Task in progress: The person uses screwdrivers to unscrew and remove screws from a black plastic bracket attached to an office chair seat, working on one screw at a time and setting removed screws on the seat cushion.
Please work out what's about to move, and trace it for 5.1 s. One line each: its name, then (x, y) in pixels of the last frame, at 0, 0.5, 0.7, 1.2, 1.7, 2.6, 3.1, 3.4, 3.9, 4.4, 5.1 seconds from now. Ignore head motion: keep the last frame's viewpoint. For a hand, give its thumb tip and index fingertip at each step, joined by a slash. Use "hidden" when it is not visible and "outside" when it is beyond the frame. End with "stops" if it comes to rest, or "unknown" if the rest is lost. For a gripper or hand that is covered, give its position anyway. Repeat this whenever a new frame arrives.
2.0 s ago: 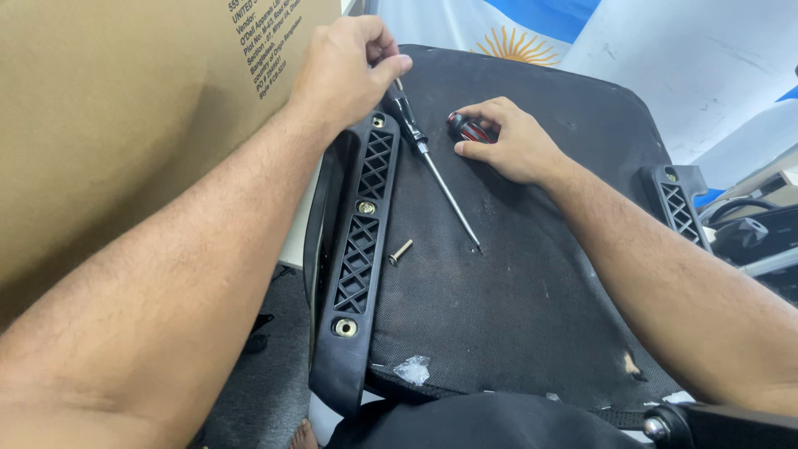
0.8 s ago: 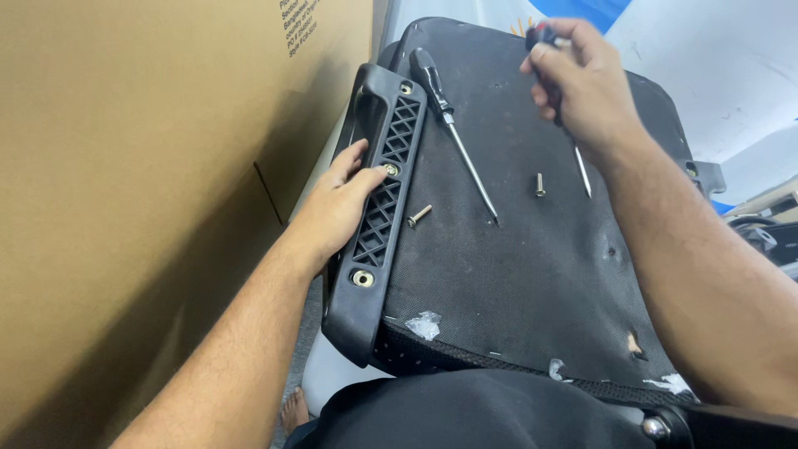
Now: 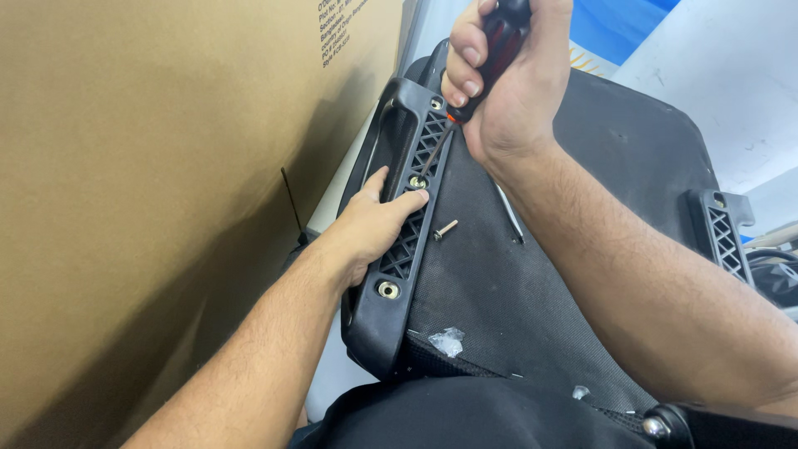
red and black screwdriver: (474, 90) (466, 88) (458, 93) (468, 93) (438, 84) (440, 90) (423, 94) (426, 95) (462, 79) (441, 82) (462, 81)
left hand: (422, 197)/(384, 172) (423, 196)/(384, 176) (425, 196)/(386, 173) (426, 199)/(386, 173) (432, 144)/(430, 135) (443, 147)/(413, 148) (433, 158)/(412, 163) (436, 159)/(406, 162) (449, 156)/(415, 158) (445, 159)/(409, 164) (431, 215)/(394, 228)
right hand: outside/(488, 22) outside/(477, 41) outside/(469, 62) outside/(478, 25) outside/(434, 9) outside/(449, 30) outside/(428, 59) outside/(431, 54) outside outside/(465, 40) outside/(474, 3)

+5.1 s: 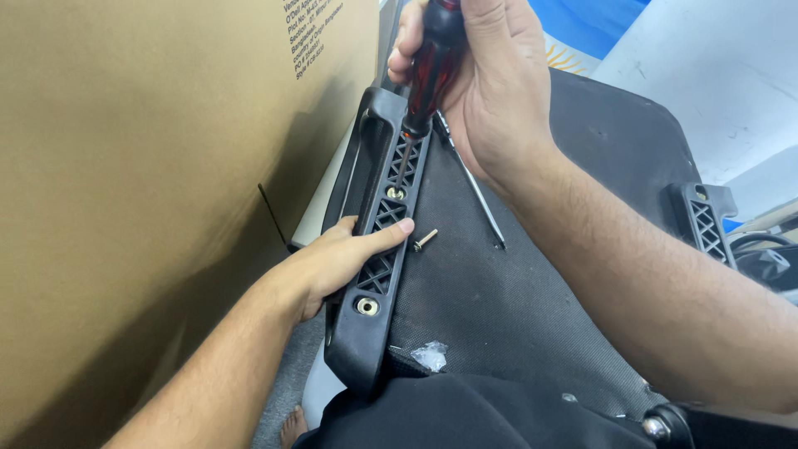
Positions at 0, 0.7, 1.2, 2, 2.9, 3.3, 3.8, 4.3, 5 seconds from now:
red and black screwdriver: (424, 94) (421, 93) (410, 85) (351, 102) (433, 80) (403, 85) (425, 77) (438, 88) (559, 143)
left hand: (409, 226)/(376, 239) (409, 221)/(388, 233) (407, 223)/(357, 228) (410, 222)/(368, 234) (402, 204)/(367, 230) (404, 202)/(368, 230) (404, 203)/(368, 232) (403, 203)/(372, 231) (400, 197)/(403, 186)
right hand: outside/(430, 14) (428, 50)/(443, 12) outside outside/(391, 89) outside/(462, 21) outside/(440, 61) outside/(452, 40) outside/(446, 41) (522, 143)/(531, 100)

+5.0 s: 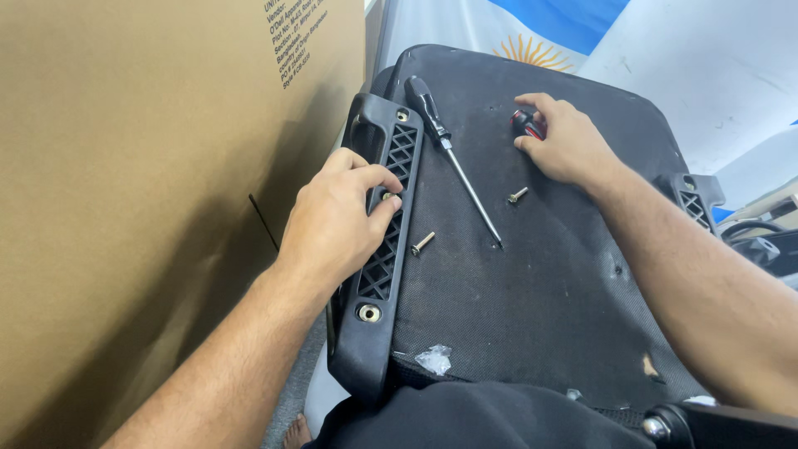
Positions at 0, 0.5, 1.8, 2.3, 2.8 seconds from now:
red and black screwdriver: (549, 141) (521, 198) stops
long black-handled screwdriver: (445, 143) (445, 143) (464, 48) (436, 71) (429, 71)
right hand: (513, 142)/(518, 99) (467, 145)/(478, 114) (474, 11)/outside (429, 47)/outside (420, 53)/outside

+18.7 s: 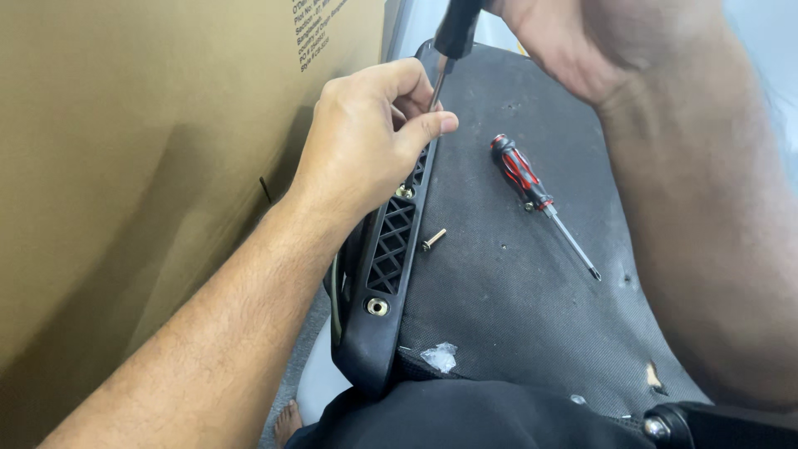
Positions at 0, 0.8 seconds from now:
right hand: outside/(570, 11) outside

